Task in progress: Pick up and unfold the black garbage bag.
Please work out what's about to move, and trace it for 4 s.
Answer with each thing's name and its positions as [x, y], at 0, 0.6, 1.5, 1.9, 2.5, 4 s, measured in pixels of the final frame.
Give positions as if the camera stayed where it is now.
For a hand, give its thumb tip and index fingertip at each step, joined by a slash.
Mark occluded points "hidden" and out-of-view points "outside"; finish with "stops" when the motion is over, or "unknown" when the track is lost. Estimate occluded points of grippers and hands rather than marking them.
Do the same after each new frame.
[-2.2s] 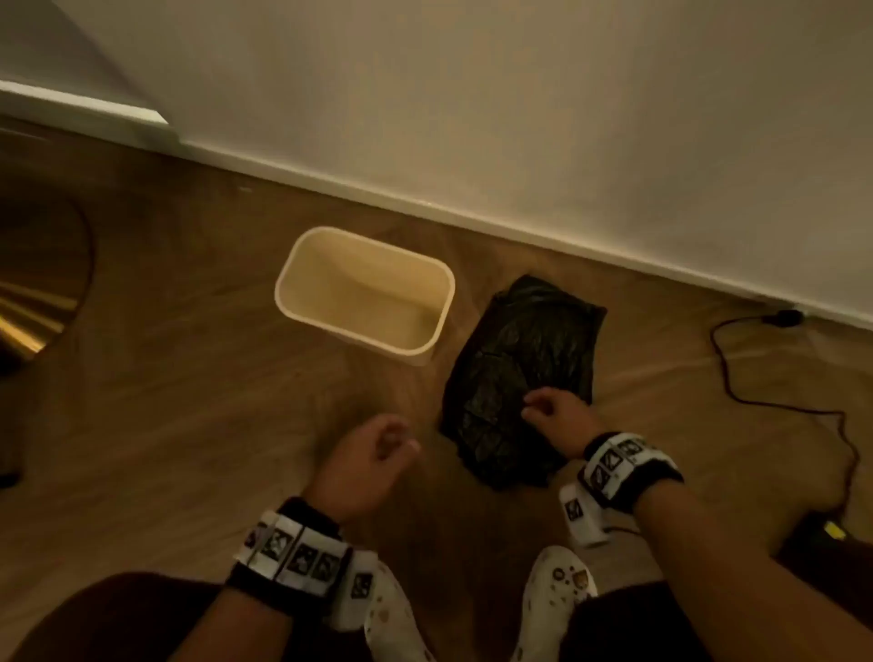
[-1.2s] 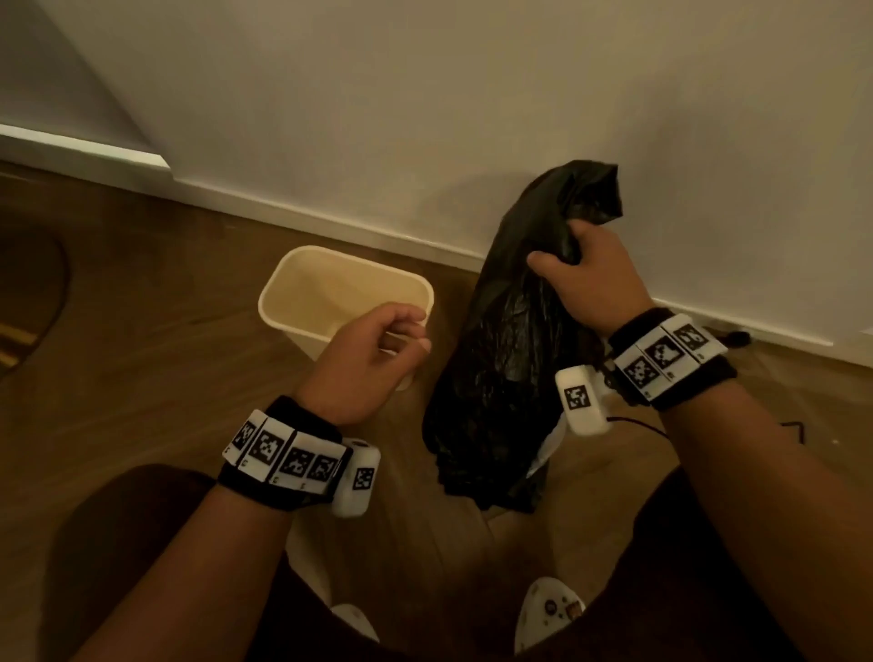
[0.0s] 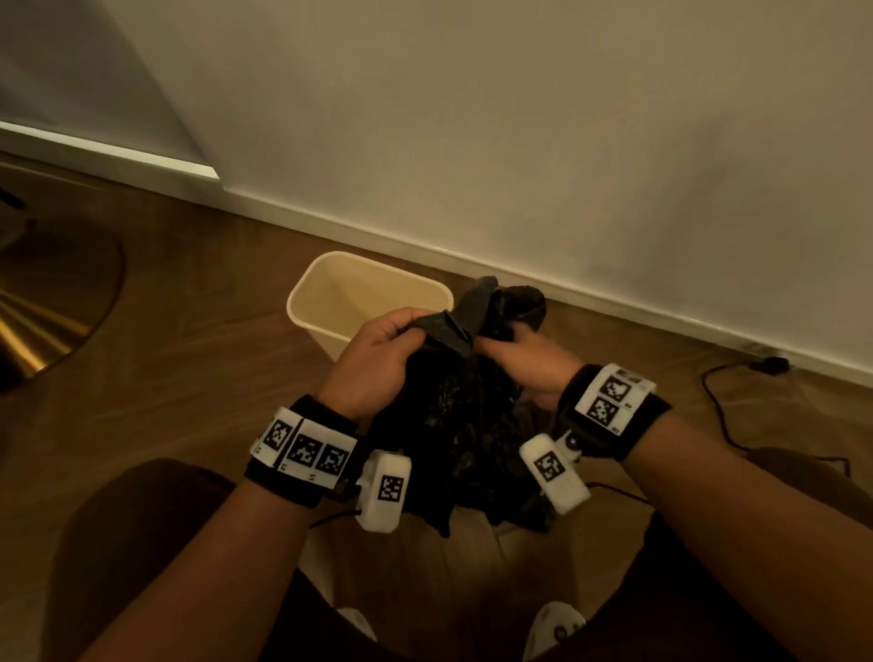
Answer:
black garbage bag: [450, 389] [483, 344] [456, 316] [483, 364] [501, 384] [449, 333]
left hand: [426, 331]/[453, 322] [445, 331]/[455, 335] [369, 318]/[367, 299] [432, 343]/[396, 272] [438, 348]/[442, 357] [606, 409]/[572, 285]
right hand: [459, 340]/[480, 330] [430, 377]/[418, 359] [629, 229]/[606, 225] [588, 264]/[581, 291] [639, 209]/[637, 183] [587, 228]/[565, 235]

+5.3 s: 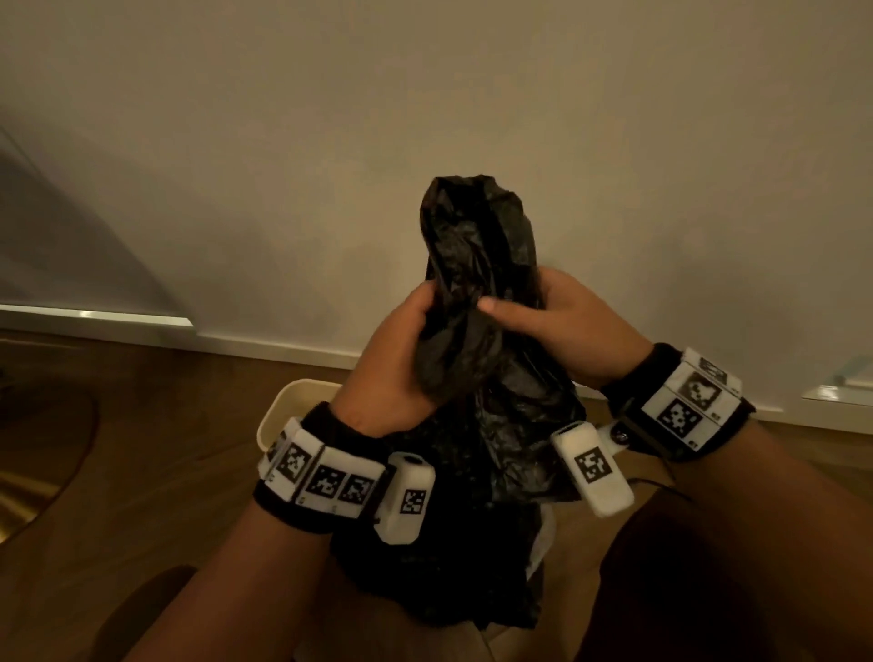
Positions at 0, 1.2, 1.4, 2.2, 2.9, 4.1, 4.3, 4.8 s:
black garbage bag: [471, 375] [417, 444] [388, 457] [343, 458] [382, 440] [387, 402] [391, 404] [397, 420]
left hand: [493, 347]/[471, 288] [344, 330]/[358, 330] [308, 372]/[314, 375] [326, 365]/[331, 374] [244, 364]/[254, 381] [321, 346]/[333, 347] [309, 333]/[323, 345] [401, 412]/[382, 339]
right hand: [484, 304]/[469, 282] [509, 375]/[506, 368] [525, 325]/[531, 338] [400, 523]/[400, 404] [458, 393]/[464, 392] [460, 464]/[483, 428] [437, 441]/[453, 428] [392, 363]/[375, 362]

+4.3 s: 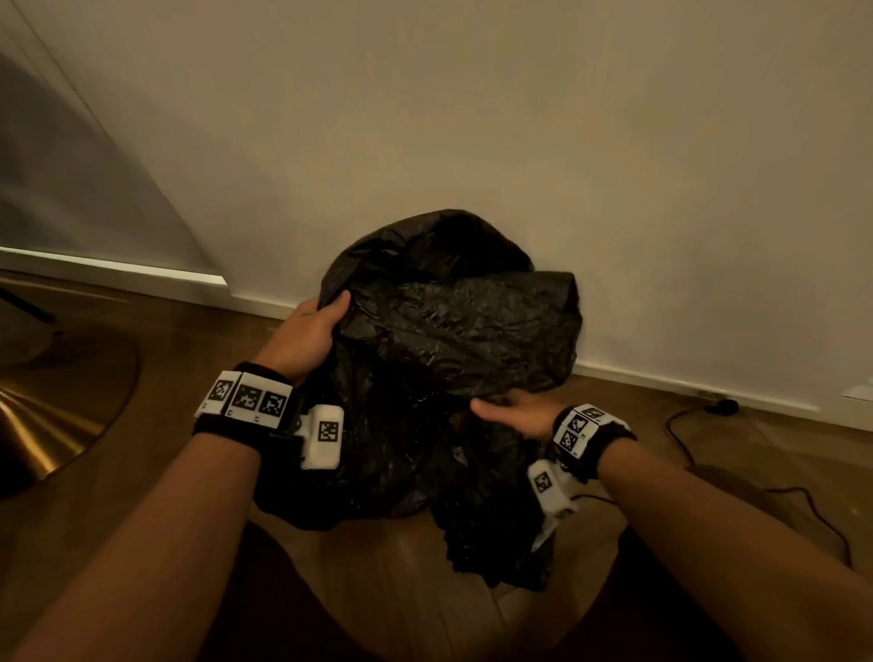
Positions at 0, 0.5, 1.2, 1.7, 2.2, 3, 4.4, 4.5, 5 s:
black garbage bag: [423, 362] [429, 375] [431, 388] [438, 395] [452, 408] [451, 406] [449, 390] [436, 392] [452, 367]
left hand: [351, 285]/[363, 299] [435, 368]/[419, 298] [428, 376]/[447, 334] [402, 339]/[419, 345] [410, 360]/[423, 346] [351, 323]/[370, 315] [326, 327]/[348, 331] [323, 312]/[362, 323] [314, 352]/[332, 327]
right hand: [466, 400]/[478, 393] [429, 320]/[410, 320] [455, 366]/[436, 306] [480, 362]/[467, 365] [486, 388]/[470, 306] [521, 335]/[535, 368] [542, 284]/[501, 293] [512, 325]/[489, 322] [577, 293]/[556, 282]

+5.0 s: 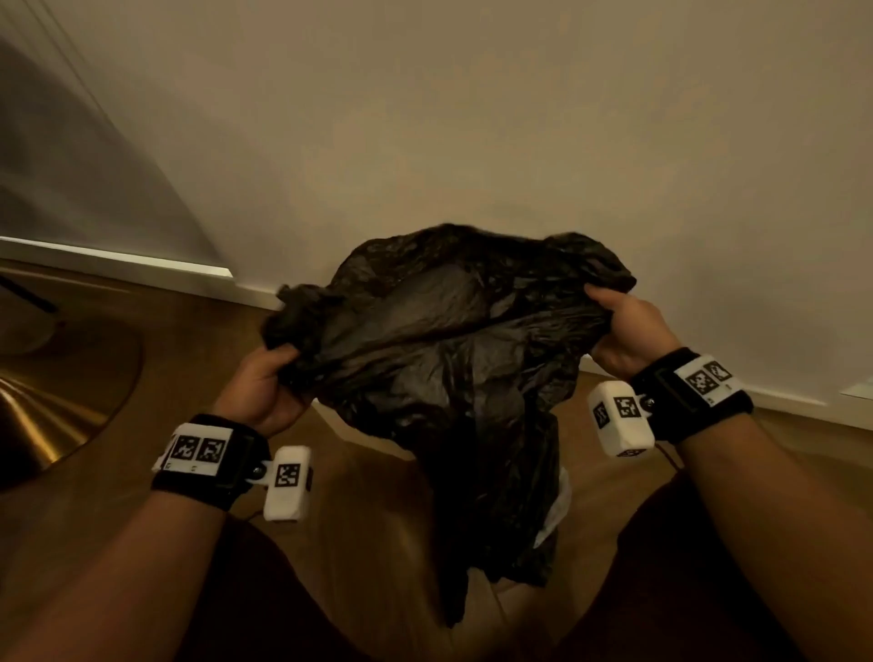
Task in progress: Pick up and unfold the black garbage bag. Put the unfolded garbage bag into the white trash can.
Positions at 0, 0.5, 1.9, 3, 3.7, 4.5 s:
black garbage bag: [457, 362] [444, 399] [443, 419] [410, 337] [458, 298] [416, 294]
left hand: [317, 345]/[335, 320] [441, 367]/[414, 265] [333, 311]/[360, 299] [394, 271]/[404, 233] [365, 356]/[355, 359] [375, 363]/[364, 323]
right hand: [585, 288]/[564, 276] [467, 339]/[453, 309] [575, 322]/[543, 296] [422, 305]/[441, 238] [488, 235]/[470, 225] [414, 237]/[397, 220]

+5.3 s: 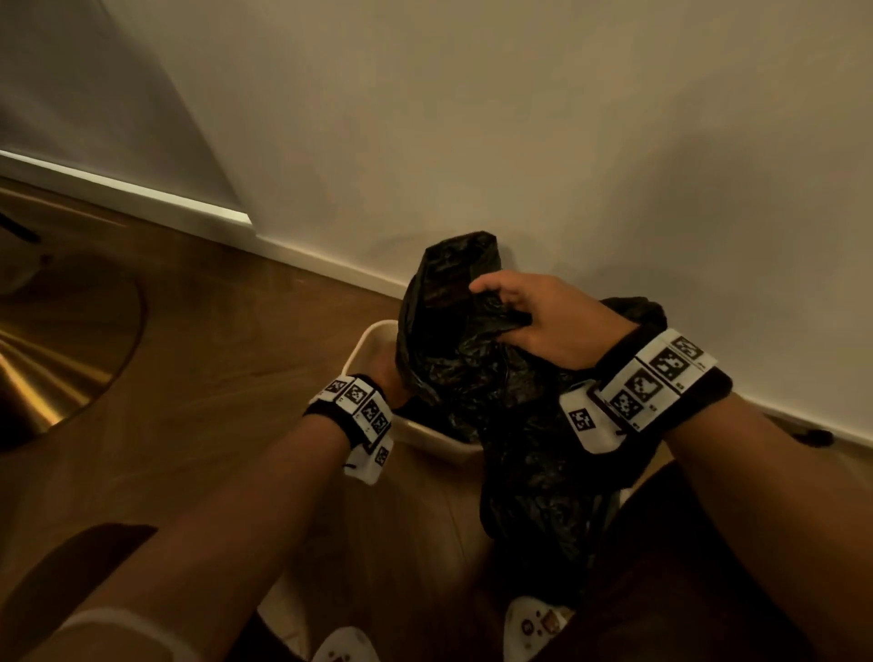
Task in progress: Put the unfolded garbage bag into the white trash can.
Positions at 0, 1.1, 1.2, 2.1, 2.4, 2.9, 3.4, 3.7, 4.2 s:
black garbage bag: [484, 362] [443, 386] [450, 385] [443, 411] [437, 414] [431, 425] [435, 422] [431, 411] [430, 420]
left hand: [422, 365]/[425, 364] [325, 283]/[316, 245] [399, 286]/[393, 276] [421, 372]/[411, 328] [397, 345]/[383, 326] [370, 348]/[364, 345] [393, 352]/[375, 338] [402, 370]/[372, 359] [409, 424]/[354, 342]
right hand: [488, 338]/[467, 290] [522, 308]/[525, 283] [516, 305]/[510, 282] [472, 411]/[494, 358] [463, 382]/[495, 351] [493, 352]/[489, 361] [463, 365]/[465, 364] [469, 376]/[470, 394] [453, 354]/[464, 349]

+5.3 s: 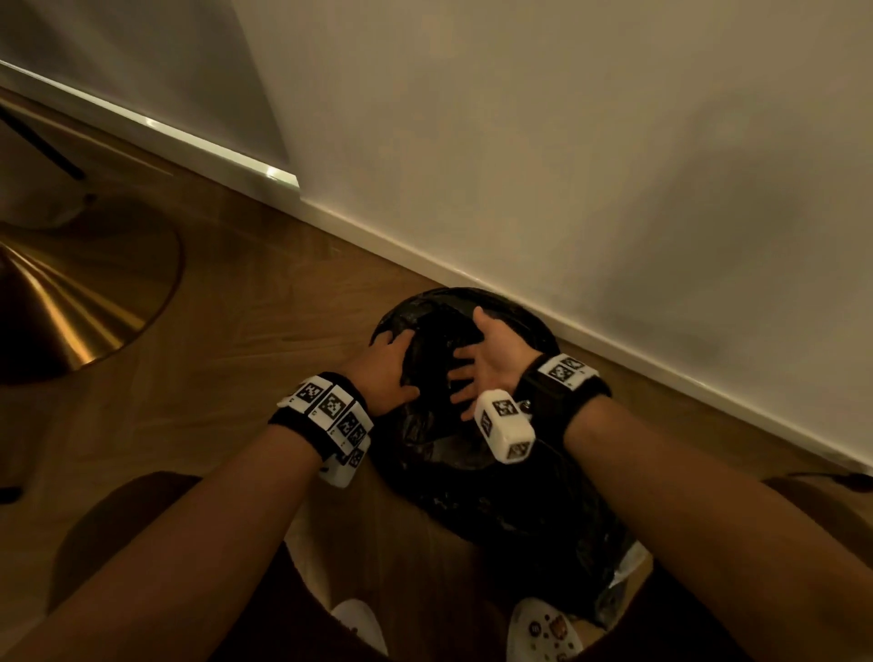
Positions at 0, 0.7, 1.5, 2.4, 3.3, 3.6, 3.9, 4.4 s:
black garbage bag: [461, 407] [452, 412] [441, 360] [472, 384] [451, 407] [430, 427] [422, 437] [427, 439]
left hand: [420, 392]/[412, 330] [400, 364]/[402, 361] [377, 330]/[386, 316] [401, 362]/[415, 331] [376, 402]/[367, 397] [388, 364]/[375, 385] [325, 371]/[322, 405] [346, 374]/[357, 373]
right hand: [473, 311]/[456, 359] [430, 349]/[429, 366] [452, 343]/[447, 351] [436, 385]/[433, 387] [472, 336]/[465, 323] [481, 317]/[480, 334] [514, 361]/[516, 382] [511, 404]/[504, 406]

